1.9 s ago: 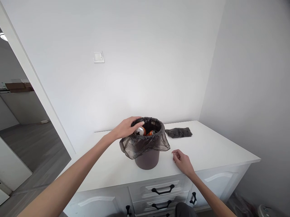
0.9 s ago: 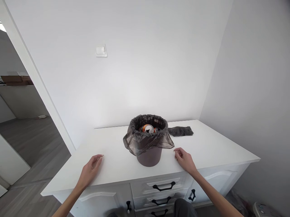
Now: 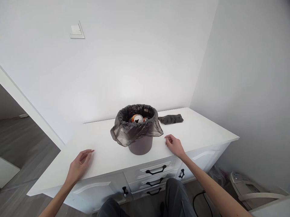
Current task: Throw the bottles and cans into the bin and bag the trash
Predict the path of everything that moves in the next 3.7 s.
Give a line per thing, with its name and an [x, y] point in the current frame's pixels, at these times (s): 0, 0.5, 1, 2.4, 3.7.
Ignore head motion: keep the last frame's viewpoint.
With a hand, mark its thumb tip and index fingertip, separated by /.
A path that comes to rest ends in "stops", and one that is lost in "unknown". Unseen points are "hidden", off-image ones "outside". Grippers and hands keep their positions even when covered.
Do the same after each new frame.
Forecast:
black trash bag with bottles and cans: [137, 127] [137, 127] [137, 127] [137, 127] [134, 113]
left hand: [92, 153]/[92, 151] [91, 153]/[92, 151] [109, 133]/[114, 138] [107, 135]/[108, 130] [127, 94]/[127, 93]
right hand: [167, 139]/[165, 139] [166, 138]/[165, 139] [161, 115]/[157, 119] [158, 141]/[156, 137] [133, 77]/[134, 90]

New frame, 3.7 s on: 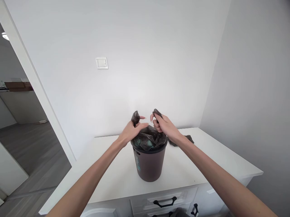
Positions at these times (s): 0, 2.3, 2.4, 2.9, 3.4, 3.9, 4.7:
black trash bag with bottles and cans: [149, 137] hidden [149, 139] [152, 139] [153, 143] [151, 143] [150, 141]
left hand: [146, 124]/[145, 120] [154, 125]/[155, 111] [152, 124]/[132, 104] [153, 131]/[154, 131] [155, 137]/[156, 140] [149, 134]/[152, 135] [147, 117]/[152, 129]

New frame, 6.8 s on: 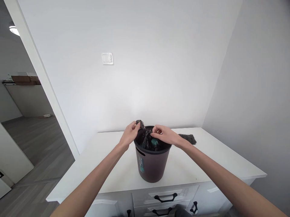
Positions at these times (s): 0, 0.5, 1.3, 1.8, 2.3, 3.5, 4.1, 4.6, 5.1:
purple waste bin: [152, 159] [152, 159] [152, 159] [152, 159] [153, 159] [152, 147] stops
black trash bag with bottles and cans: [150, 140] [150, 141] [149, 140] [148, 139] hidden [204, 159] [199, 161] stops
spare black trash bag: [187, 139] [187, 139] [187, 139] [187, 139] [187, 139] [187, 139] [187, 139] [187, 139] [194, 143]
left hand: [142, 123]/[143, 128] [143, 126]/[143, 129] [143, 122]/[140, 128] [146, 117]/[144, 123] [149, 150]/[143, 133] [124, 154]/[120, 146] [119, 167]/[117, 166] [119, 168]/[117, 169] [117, 168]/[116, 169]
right hand: [152, 135]/[155, 136] [153, 134]/[156, 134] [161, 145]/[173, 154] [150, 137]/[151, 138] unknown

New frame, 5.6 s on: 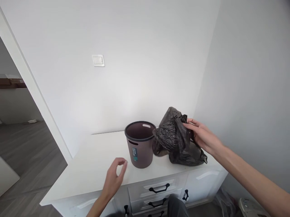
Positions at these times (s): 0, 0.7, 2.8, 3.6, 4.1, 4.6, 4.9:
spare black trash bag: [171, 133] hidden [147, 140] [136, 144] [139, 137] [140, 143] [139, 142]
left hand: [125, 164]/[126, 164] [114, 178]/[113, 160] [139, 143]/[143, 136] [133, 145]/[132, 124] [130, 143]/[127, 124] [122, 162]/[115, 145] [117, 162]/[115, 155]
right hand: [182, 124]/[184, 124] [168, 171]/[171, 157] [143, 131]/[142, 131] [141, 137]/[136, 135] [154, 140]/[147, 129] [160, 137]/[154, 125] [147, 140]/[148, 140]

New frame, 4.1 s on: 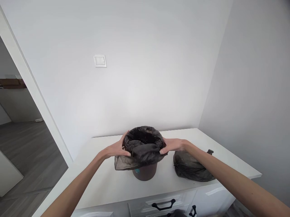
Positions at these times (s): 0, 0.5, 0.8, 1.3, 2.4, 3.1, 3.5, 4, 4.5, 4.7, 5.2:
purple waste bin: [145, 163] [145, 163] [144, 155] [174, 134] [181, 133] stops
black trash bag with bottles and cans: [193, 165] [193, 165] [193, 165] [193, 165] [193, 161] [163, 159] [163, 159] [161, 161] [164, 158] [168, 164] [169, 163]
spare black trash bag: [143, 148] [144, 155] [142, 153] [172, 128] [182, 129] stops
left hand: [132, 154]/[130, 130] [122, 173]/[116, 153] [117, 172]/[116, 164] [116, 174]/[117, 168] [120, 174]/[120, 167] [119, 175]/[120, 168] [120, 175]/[120, 168] [144, 186]/[148, 184] [160, 174]/[158, 170] [159, 171]/[156, 165] [159, 167]/[158, 165]
right hand: [160, 152]/[151, 136] [167, 149]/[160, 133] [151, 151]/[153, 151] [174, 126]/[174, 123] [213, 168]/[209, 164] [197, 165]/[195, 168] [184, 178]/[177, 171] [167, 179]/[166, 178] [161, 196]/[162, 196] [165, 201]/[164, 201] [162, 184]/[165, 185]

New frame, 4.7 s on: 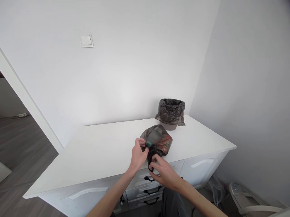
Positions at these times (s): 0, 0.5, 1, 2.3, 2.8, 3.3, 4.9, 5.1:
black trash bag with bottles and cans: [156, 142] [156, 140] [153, 145] [145, 148] [140, 154] [138, 154] stops
clear plastic bottle with teal cap: hidden hidden hidden hidden hidden [131, 149] [78, 136] [78, 132]
left hand: [148, 147]/[145, 142] [147, 144]/[147, 142] [139, 141]/[138, 139] [133, 154]/[129, 151] [109, 158]/[109, 153] [132, 153]/[132, 146] [81, 129]/[67, 127] [85, 143]/[81, 141]
right hand: [152, 171]/[151, 171] [150, 158]/[152, 158] [148, 180]/[149, 184] [142, 163]/[138, 155] [144, 155]/[144, 151] [138, 136]/[138, 138] [158, 130]/[158, 134] [167, 135]/[168, 138]

